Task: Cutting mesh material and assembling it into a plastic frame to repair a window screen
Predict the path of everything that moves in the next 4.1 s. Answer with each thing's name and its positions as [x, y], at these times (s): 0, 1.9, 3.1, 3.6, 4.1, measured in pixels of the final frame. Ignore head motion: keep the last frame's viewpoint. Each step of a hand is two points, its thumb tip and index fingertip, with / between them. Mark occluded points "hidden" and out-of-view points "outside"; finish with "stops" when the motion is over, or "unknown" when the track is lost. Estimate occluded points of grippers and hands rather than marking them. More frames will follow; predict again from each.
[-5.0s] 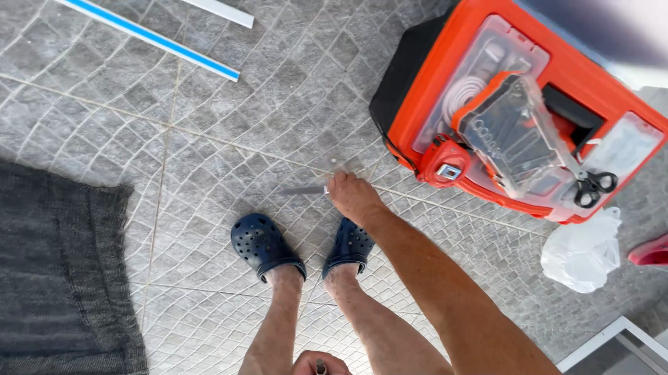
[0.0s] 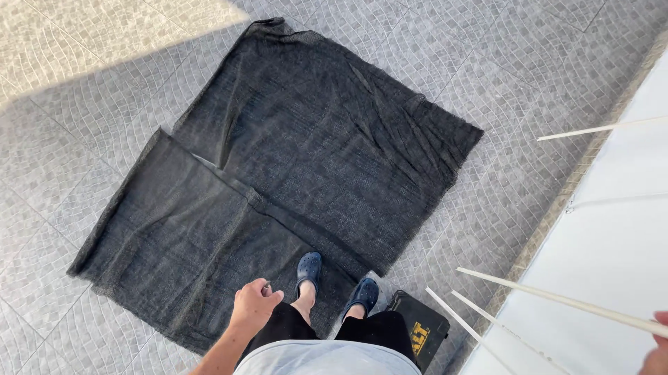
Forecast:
black and orange screwdriver: [266, 291] [280, 225] [259, 216] [265, 225] [267, 225]
long white plastic frame strip: [584, 305] [282, 212] [294, 211] [282, 218] [283, 218]
black mesh sheet: [329, 141] [329, 141] [329, 141] [329, 141] [346, 201]
left hand: [276, 295]/[262, 302] [279, 205]/[277, 210] [262, 200]/[264, 200] [270, 205]/[270, 207] [272, 206]/[273, 209]
right hand: [666, 320]/[637, 306] [380, 289]/[385, 287] [383, 261]/[381, 262] [383, 257]/[381, 257] [392, 271]/[393, 277]

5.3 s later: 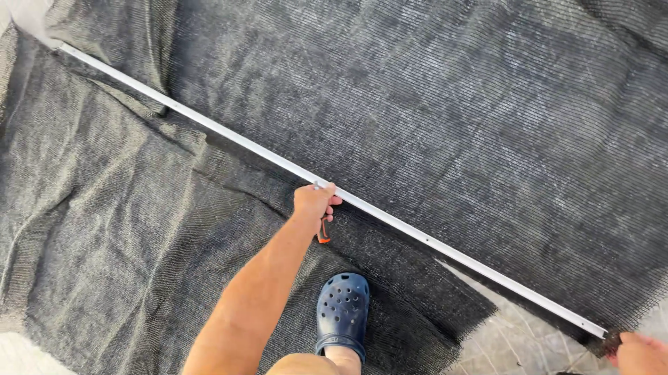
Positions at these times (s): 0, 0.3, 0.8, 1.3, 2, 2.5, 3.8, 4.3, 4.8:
long white plastic frame strip: [324, 185] [328, 186] [339, 195] [337, 194] [340, 194] [342, 198] [346, 195] [338, 191] [334, 191]
black mesh sheet: [417, 104] [429, 113] [441, 141] [439, 142] [439, 145] [442, 148] [447, 148] [446, 134] [430, 113]
right hand: [621, 329]/[627, 332] [613, 327]/[626, 331] [625, 328]/[618, 332] [627, 325]/[617, 331] [623, 323]/[618, 332] [622, 323]/[619, 332] [619, 322]/[619, 330] [594, 332]/[613, 324] [597, 329]/[612, 326]

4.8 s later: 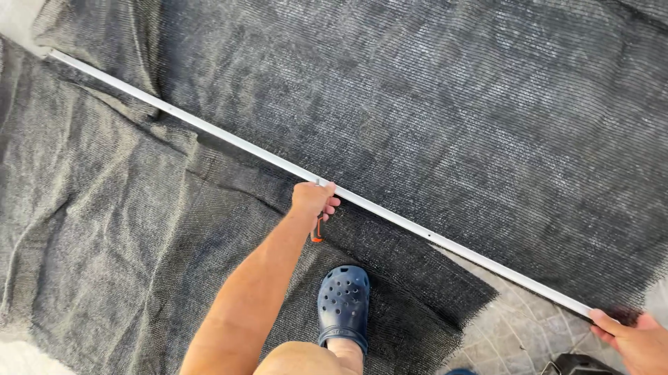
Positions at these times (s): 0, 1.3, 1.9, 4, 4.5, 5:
black and orange screwdriver: [316, 227] [332, 210] [267, 248] hidden hidden hidden
long white plastic frame strip: [324, 184] [322, 179] [264, 198] hidden hidden hidden
black mesh sheet: [417, 104] [449, 85] [438, 63] hidden hidden hidden
left hand: [334, 185]/[331, 191] [333, 165]/[321, 177] [261, 166]/[259, 197] unknown
right hand: [593, 310]/[607, 306] outside outside unknown

